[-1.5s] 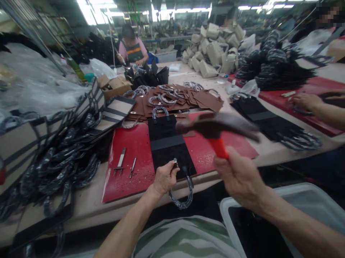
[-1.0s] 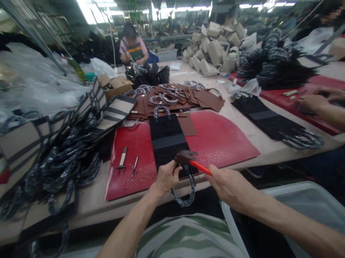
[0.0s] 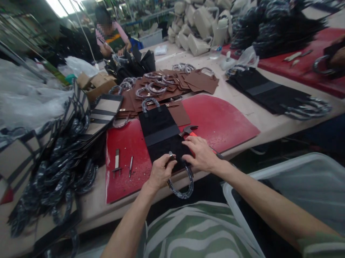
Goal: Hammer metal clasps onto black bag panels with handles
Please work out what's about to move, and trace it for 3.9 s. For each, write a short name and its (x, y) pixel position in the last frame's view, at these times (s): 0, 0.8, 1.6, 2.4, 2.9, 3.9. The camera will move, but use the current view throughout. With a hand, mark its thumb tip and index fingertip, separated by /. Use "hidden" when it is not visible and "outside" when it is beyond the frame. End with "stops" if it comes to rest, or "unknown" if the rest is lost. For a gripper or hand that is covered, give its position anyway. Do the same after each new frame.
flat dark metal chisel: (171, 156) (125, 151) (133, 152) stops
thin round metal punch: (131, 166) hidden hidden hidden (161, 155) (166, 158)
left hand: (174, 161)/(176, 158) (130, 154)/(130, 157) (117, 157)/(117, 159) (121, 165)/(120, 169) (164, 154)/(163, 155) (170, 160)/(173, 159)
right hand: (185, 156)/(182, 143) (180, 168)/(176, 149) (179, 164)/(175, 148) (179, 167)/(175, 149) (178, 168)/(175, 149) (189, 154)/(188, 144)

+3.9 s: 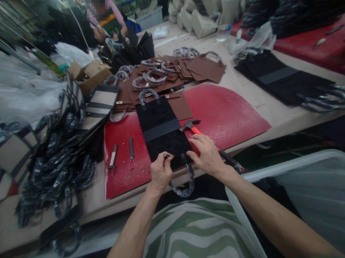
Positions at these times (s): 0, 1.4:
right hand: (190, 152)/(189, 140) (231, 148)/(230, 155)

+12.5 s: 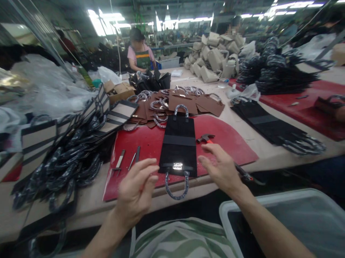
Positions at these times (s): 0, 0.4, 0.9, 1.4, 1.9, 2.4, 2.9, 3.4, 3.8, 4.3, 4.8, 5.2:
two-pronged metal punch: (120, 161) (120, 161) (120, 161) (120, 161) (120, 158) (125, 155) (155, 157) (155, 158) (155, 158) (172, 150) (182, 149) (183, 150)
right hand: (203, 157)/(202, 148) (193, 168)/(190, 157) (185, 167)/(183, 156) (181, 170)/(178, 159) (181, 171)/(178, 159) (180, 172)/(178, 159) (180, 172)/(178, 160) (199, 175)/(204, 171) (197, 174)/(203, 174) (200, 175)/(199, 171) (199, 165)/(197, 167) (198, 165)/(197, 168)

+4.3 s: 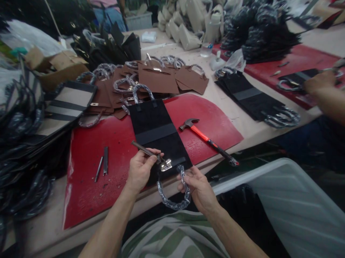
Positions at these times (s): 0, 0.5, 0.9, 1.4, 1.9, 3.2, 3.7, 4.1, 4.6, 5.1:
two-pronged metal punch: (146, 150) (159, 146) (161, 146) (161, 145) (162, 147) (166, 149) (173, 152) (175, 155) (171, 150) (169, 147)
left hand: (158, 154)/(156, 152) (171, 151)/(170, 149) (172, 151)/(172, 148) (174, 151)/(172, 148) (174, 152)/(172, 149) (174, 156)/(175, 151) (177, 157)/(180, 153) (178, 160)/(182, 156) (178, 158)/(181, 153) (177, 156)/(180, 152)
right hand: (183, 176)/(183, 168) (182, 164)/(180, 164) (181, 164)/(180, 165) (181, 163)/(182, 167) (181, 163)/(182, 167) (183, 168)/(183, 174) (181, 169)/(183, 175) (190, 170)/(187, 174) (200, 166)/(194, 163) (190, 169)/(181, 167)

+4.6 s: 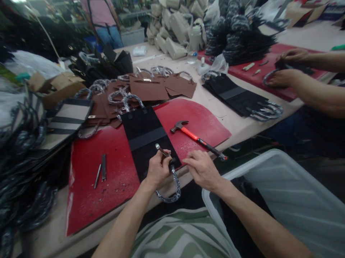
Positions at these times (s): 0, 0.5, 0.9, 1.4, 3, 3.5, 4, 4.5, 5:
claw hammer with red and black handle: (191, 135) (191, 135) (191, 135) (191, 135) (207, 161) (192, 136) (190, 137) stops
two-pronged metal punch: (162, 150) (160, 148) (168, 154) (170, 153) (172, 154) (174, 150) (154, 145) (131, 152) (117, 171)
left hand: (169, 157)/(171, 153) (168, 155)/(170, 152) (170, 159)/(173, 154) (172, 160)/(175, 155) (173, 161)/(175, 160) (175, 159)/(174, 158) (163, 150)/(166, 150) (141, 152)/(144, 153) (127, 169)/(131, 169)
right hand: (189, 163)/(184, 161) (182, 167)/(174, 166) (184, 169)/(175, 167) (203, 147)/(201, 142) (219, 175)/(229, 179) (196, 144)/(199, 146) (181, 152)/(178, 150) (178, 167)/(177, 169) (174, 173)/(172, 175)

